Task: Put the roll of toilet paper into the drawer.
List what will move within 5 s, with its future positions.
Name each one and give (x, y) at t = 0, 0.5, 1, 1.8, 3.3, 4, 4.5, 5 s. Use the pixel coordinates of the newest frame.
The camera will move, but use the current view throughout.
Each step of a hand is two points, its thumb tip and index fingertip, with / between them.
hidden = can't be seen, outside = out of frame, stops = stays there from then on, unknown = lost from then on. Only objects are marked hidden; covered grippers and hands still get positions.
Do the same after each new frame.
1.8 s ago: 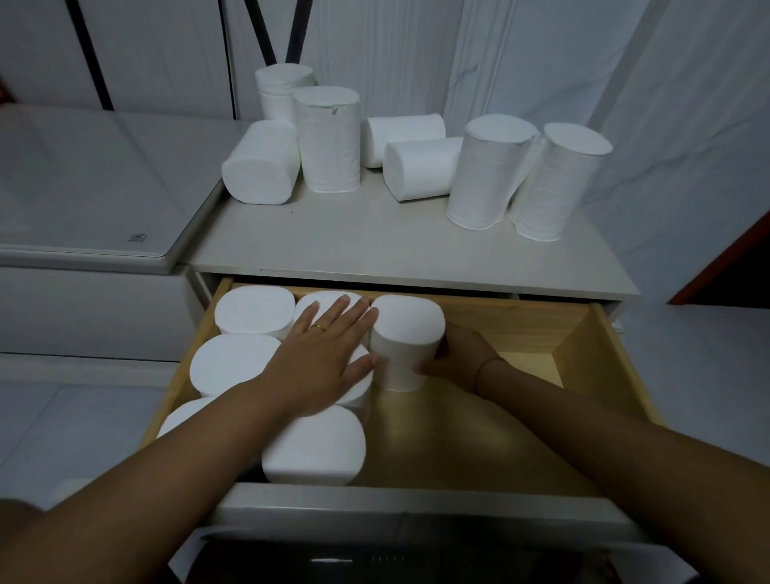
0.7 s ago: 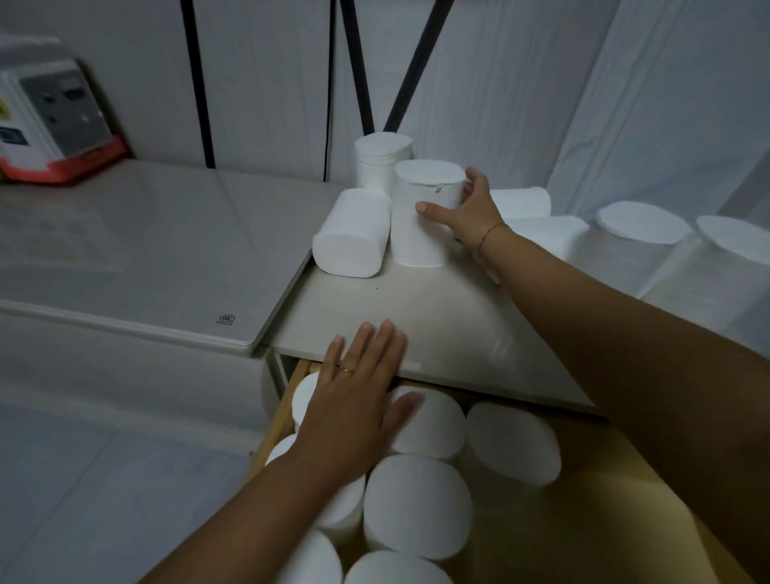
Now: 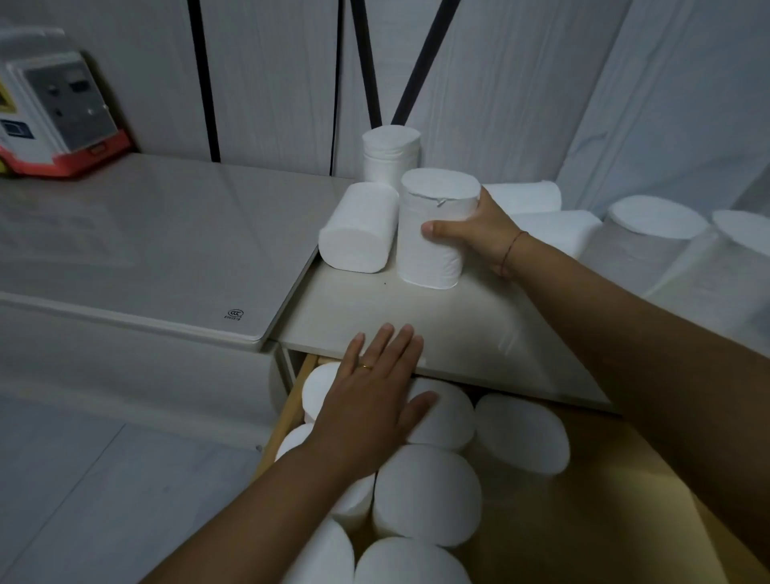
white toilet paper roll: (436, 228) (528, 333) (609, 560) (525, 543) stops
white toilet paper roll: (640, 246) (640, 246) (640, 246) (640, 246) (624, 264) (656, 394) (656, 542) (661, 570)
left hand: (436, 388)/(423, 326) (479, 482)/(477, 398) (479, 501)/(487, 434) (488, 511)/(493, 435) (505, 524)/(510, 438) (503, 522)/(509, 437) (505, 526)/(506, 438) (509, 533)/(508, 441)
right hand: (420, 226)/(442, 191) (511, 351)/(537, 271) (592, 579)/(582, 448) (530, 580)/(522, 507) (605, 231)/(674, 202) (629, 391)/(703, 295) (629, 562)/(649, 450) outside/(637, 460)

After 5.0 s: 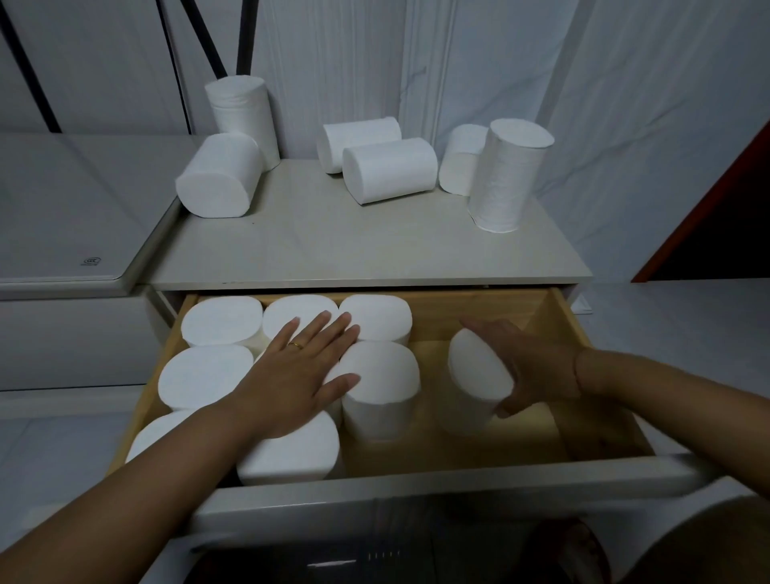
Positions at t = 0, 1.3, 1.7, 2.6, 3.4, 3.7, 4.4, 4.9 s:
white toilet paper roll: (380, 388) (380, 388) (380, 388) (379, 374) (398, 383) stops
white toilet paper roll: (474, 379) (425, 437) (410, 439) (387, 448) stops
white toilet paper roll: (509, 175) (509, 175) (509, 175) (509, 175) (509, 171) (508, 174) (496, 262) (470, 343)
left hand: (352, 373)/(355, 316) (351, 373)/(355, 318) (350, 372)/(355, 317) (358, 375)/(361, 319) (415, 352)/(409, 300) stops
right hand: (489, 411)/(459, 314) (447, 424)/(440, 435) (426, 426)/(425, 437) (389, 394)/(383, 365) (482, 160)/(557, 135) (490, 140)/(559, 127) (479, 261)/(536, 207) (455, 345)/(490, 305)

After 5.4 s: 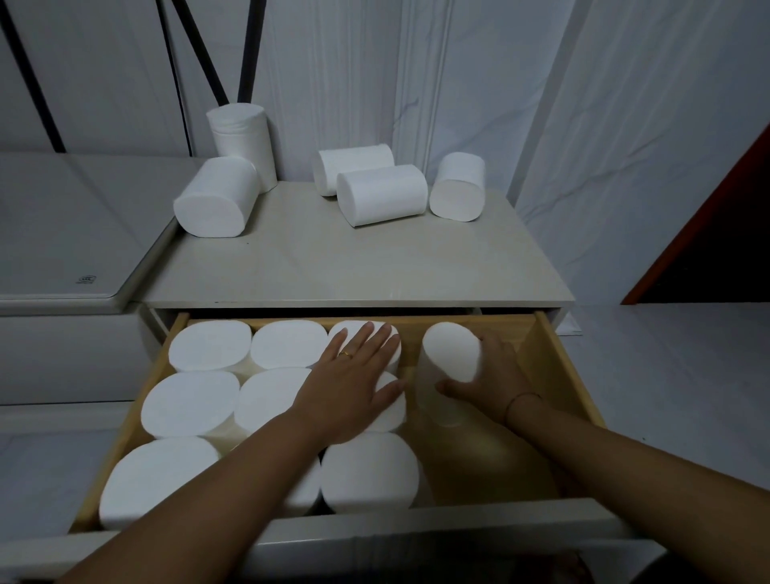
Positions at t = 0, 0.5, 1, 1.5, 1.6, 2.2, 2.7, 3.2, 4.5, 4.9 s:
white toilet paper roll: (448, 371) (441, 362) (432, 358) stops
white toilet paper roll: (383, 194) (383, 194) (383, 194) (383, 194) (383, 194) (383, 194) (377, 194) (378, 195) (380, 215) (400, 220)
right hand: (436, 383)/(464, 330) (446, 383)/(437, 317) (441, 378)/(445, 324) (452, 365)/(449, 324) (457, 350)/(457, 319) (412, 245)/(437, 210) (362, 191)/(413, 169) (357, 174)/(422, 169) (383, 211)/(418, 156) (377, 206)/(422, 176)

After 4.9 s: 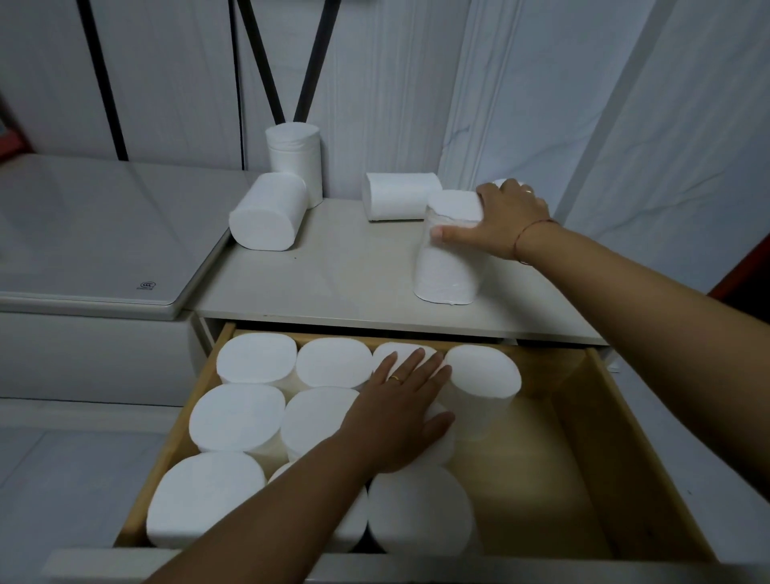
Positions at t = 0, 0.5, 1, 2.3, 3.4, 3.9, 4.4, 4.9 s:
white toilet paper roll: (454, 246) (450, 250) (579, 342) (520, 444) (486, 443) (492, 443) stops
white toilet paper roll: (502, 184) (502, 184) (502, 184) (502, 184) (502, 184) (502, 184) (504, 206) (504, 215)
left hand: (450, 408)/(447, 357) (447, 410)/(447, 359) (447, 409)/(448, 358) (450, 411)/(449, 359) (475, 409)/(470, 355) (489, 415)/(482, 359) stops
right hand: (432, 230)/(476, 203) (441, 234)/(470, 193) (571, 332)/(608, 287) (526, 475)/(517, 389) (510, 461)/(500, 400) (494, 262)/(542, 236) (469, 216)/(537, 204) (481, 226)/(532, 211)

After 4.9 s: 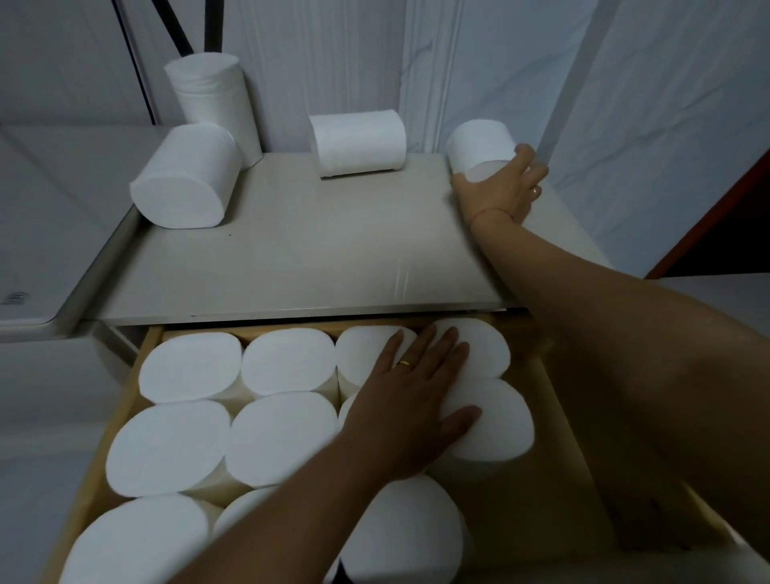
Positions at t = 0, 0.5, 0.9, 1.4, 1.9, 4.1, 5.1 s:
white toilet paper roll: (482, 157) (507, 186) (490, 203) (483, 211) (623, 349) (579, 538) (569, 526)
left hand: (476, 404)/(467, 334) (476, 405)/(467, 336) (477, 408)/(468, 339) (476, 408)/(466, 341) (474, 408)/(467, 341) (488, 432)/(470, 350) (496, 474)/(478, 360)
right hand: (456, 173)/(516, 149) (503, 161)/(570, 100) (466, 177)/(511, 128) (479, 195)/(506, 147) (618, 349)/(632, 265) (519, 472)/(518, 473) (511, 458)/(516, 440)

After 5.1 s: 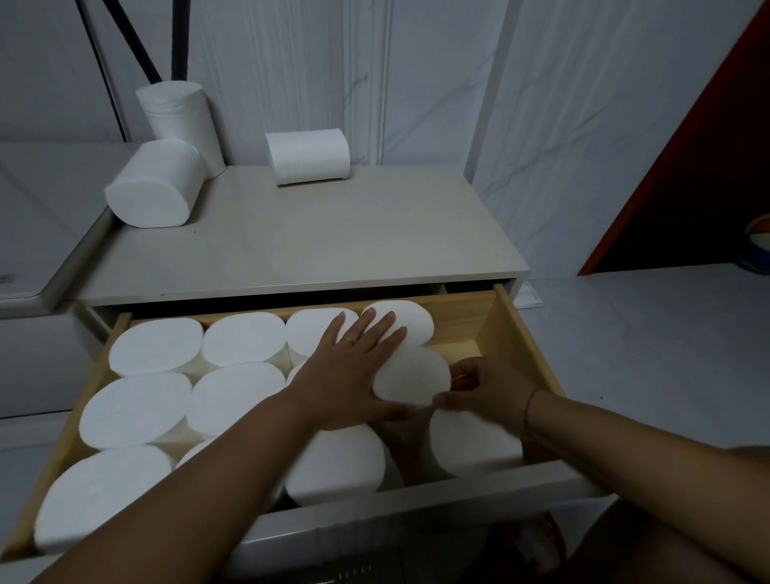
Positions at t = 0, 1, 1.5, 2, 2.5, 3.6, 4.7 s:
white toilet paper roll: (472, 442) (427, 448) (431, 438) stops
white toilet paper roll: (155, 183) (155, 183) (155, 183) (155, 183) (155, 183) (133, 201) (368, 252)
left hand: (413, 404)/(404, 322) (402, 370)/(405, 321) (382, 348)/(375, 303) (348, 322)/(331, 276) (205, 305)/(176, 257) (209, 309)/(183, 260) (335, 388)/(337, 327)
right hand: (428, 396)/(434, 382) (420, 443)/(422, 425) (396, 384)/(412, 319) (312, 265)/(354, 206) (145, 228)/(201, 175) (110, 205)/(159, 216) (381, 278)/(419, 222)

